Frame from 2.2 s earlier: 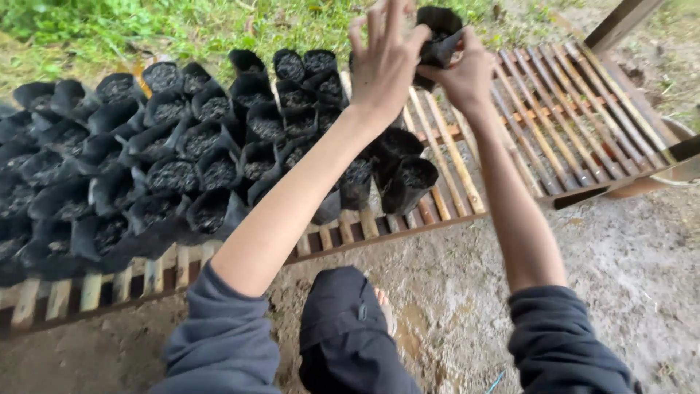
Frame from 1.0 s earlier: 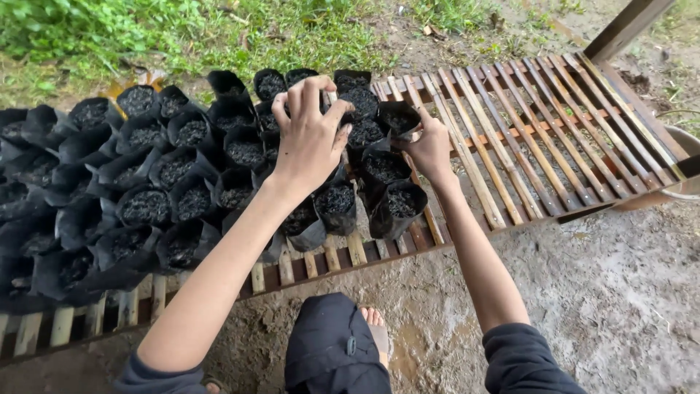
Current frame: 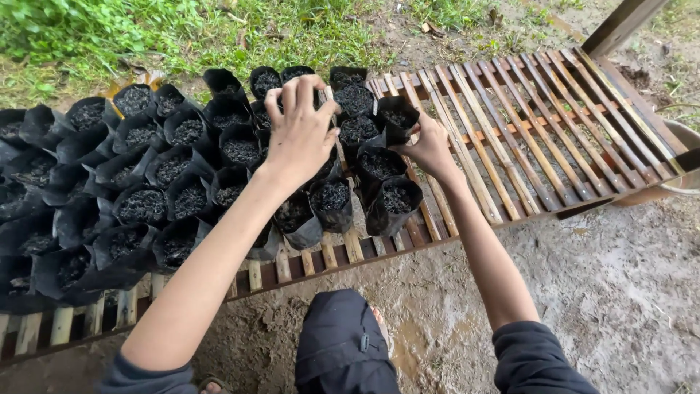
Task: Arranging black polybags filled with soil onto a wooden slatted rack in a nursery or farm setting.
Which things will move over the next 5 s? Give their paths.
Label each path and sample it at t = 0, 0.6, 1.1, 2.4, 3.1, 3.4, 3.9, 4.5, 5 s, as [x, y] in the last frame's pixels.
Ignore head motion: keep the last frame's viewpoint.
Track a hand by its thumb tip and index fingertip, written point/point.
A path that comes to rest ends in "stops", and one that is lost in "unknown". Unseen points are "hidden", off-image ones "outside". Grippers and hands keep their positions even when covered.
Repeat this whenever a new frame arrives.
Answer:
left hand: [336, 134]/[331, 114] [313, 127]/[306, 107] [315, 91]/[317, 81] [310, 98]/[323, 93] [311, 86]/[331, 79] [327, 88]/[331, 74] [319, 89]/[328, 74] [315, 95]/[319, 82] [279, 170]/[280, 157]
right hand: [390, 150]/[403, 123] [385, 141]/[394, 126] [390, 150]/[411, 117] [387, 146]/[398, 123] [388, 149]/[406, 122] [399, 148]/[418, 110] [402, 152]/[419, 115] [413, 139]/[422, 112] [401, 215]/[401, 166]

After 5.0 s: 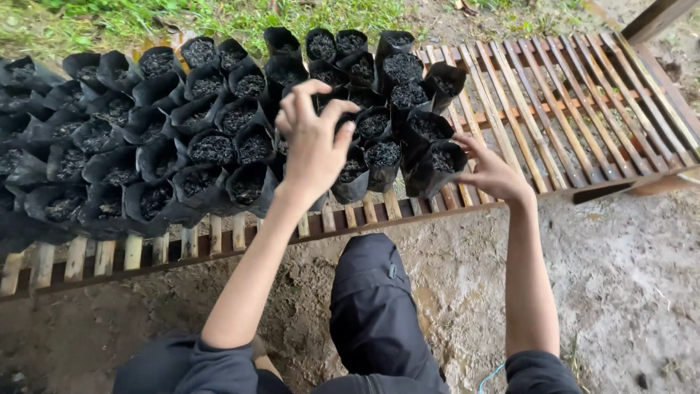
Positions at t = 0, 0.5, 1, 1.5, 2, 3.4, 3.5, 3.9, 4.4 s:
black soil-filled polybag: [436, 167] [429, 168] [412, 170] stops
left hand: [348, 124]/[351, 111] [418, 174]/[413, 144] [412, 168]/[401, 148] [400, 157]/[397, 134] [392, 160]/[392, 139] [406, 134]/[405, 111] [415, 121]/[409, 91] [429, 95]/[422, 59] [430, 96]/[419, 64]
right hand: [446, 177]/[448, 132] [422, 194]/[426, 144] [413, 195]/[422, 143] [427, 185]/[434, 135] [429, 112]/[449, 93] [443, 82]/[440, 86] [443, 83]/[440, 89] [447, 87]/[442, 92] [443, 100]/[451, 90]

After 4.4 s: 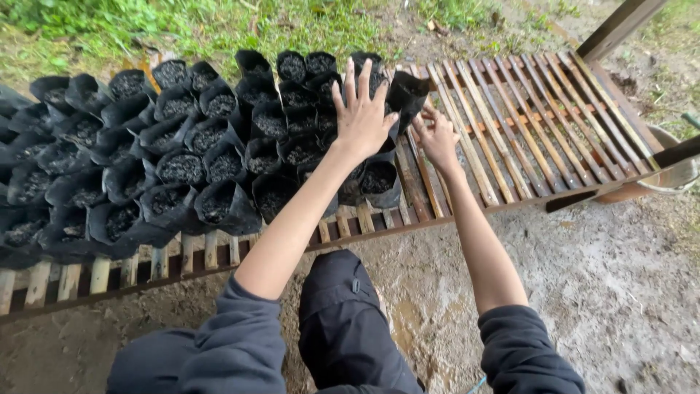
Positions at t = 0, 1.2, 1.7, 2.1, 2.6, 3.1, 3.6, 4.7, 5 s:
black soil-filled polybag: hidden hidden outside outside outside outside outside [369, 106] [461, 103]
left hand: [398, 114]/[386, 84] [146, 255]/[114, 232] outside outside outside outside outside [367, 92]/[366, 111] [444, 106]/[434, 106]
right hand: [412, 117]/[420, 108] [217, 127]/[214, 99] outside outside outside outside outside [353, 150]/[361, 105] [426, 135]/[456, 96]

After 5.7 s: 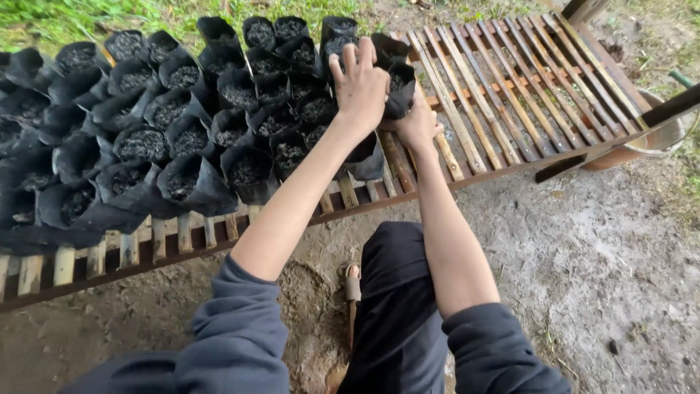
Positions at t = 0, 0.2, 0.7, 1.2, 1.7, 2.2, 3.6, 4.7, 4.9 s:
left hand: [383, 95]/[383, 98] [393, 98]/[385, 85] [399, 110]/[385, 94] [379, 102]/[363, 90] [376, 92]/[363, 82] [375, 90]/[362, 79] [239, 124]/[226, 106] outside outside
right hand: [379, 122]/[409, 83] [383, 121]/[405, 87] [386, 122]/[396, 102] [382, 108]/[430, 68] [380, 89]/[407, 47] [432, 100]/[428, 75] [316, 86]/[313, 66] outside outside

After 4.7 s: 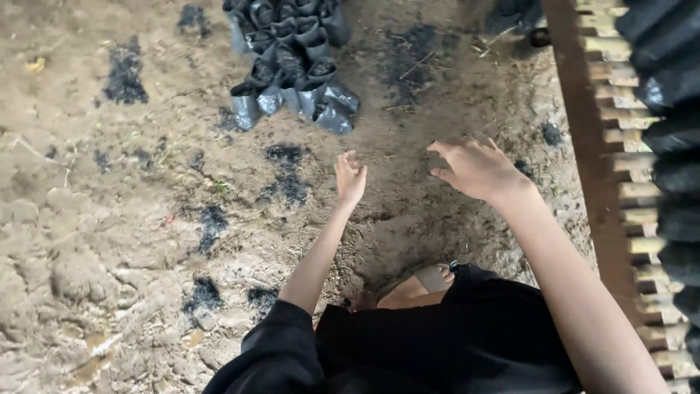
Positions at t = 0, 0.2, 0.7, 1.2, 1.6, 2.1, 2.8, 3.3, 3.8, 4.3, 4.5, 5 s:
black soil-filled polybag: [334, 119] [334, 119] [333, 117] [354, 145] [504, 154] outside outside outside outside outside outside outside
left hand: [365, 167]/[354, 152] [342, 156]/[332, 145] [322, 126]/[318, 123] [356, 140]/[353, 141] [502, 153]/[499, 149] outside outside outside outside outside outside outside
right hand: [437, 170]/[434, 147] [414, 167]/[414, 144] [434, 171]/[437, 156] [481, 170]/[484, 148] [562, 205]/[574, 167] outside outside outside outside outside outside outside

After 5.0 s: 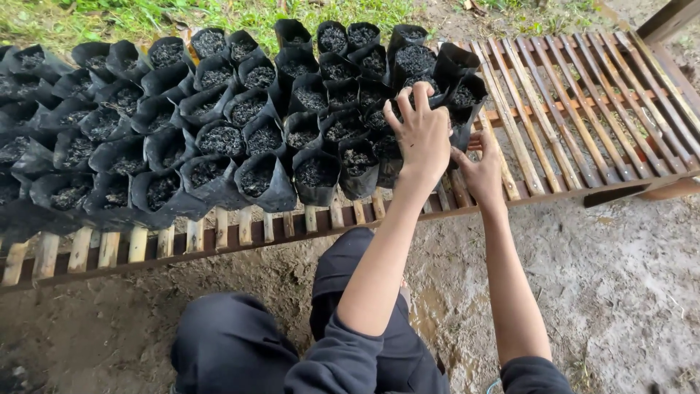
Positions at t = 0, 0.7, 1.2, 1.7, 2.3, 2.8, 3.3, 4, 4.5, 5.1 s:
left hand: [449, 134]/[442, 130] [449, 131]/[443, 129] [449, 129]/[444, 128] [438, 117]/[431, 105] [448, 109]/[441, 96] [455, 107]/[446, 96] [466, 101]/[457, 94] [481, 89]/[472, 69] [407, 46]/[384, 25] [395, 28]/[393, 23]
right hand: [445, 149]/[464, 139] [451, 142]/[465, 142] [447, 153]/[466, 144] [449, 151]/[464, 142] [466, 88]/[480, 84] [455, 88]/[463, 104] [477, 51]/[463, 65] [447, 28]/[443, 54] [413, 24]/[415, 40] [412, 29]/[407, 34]

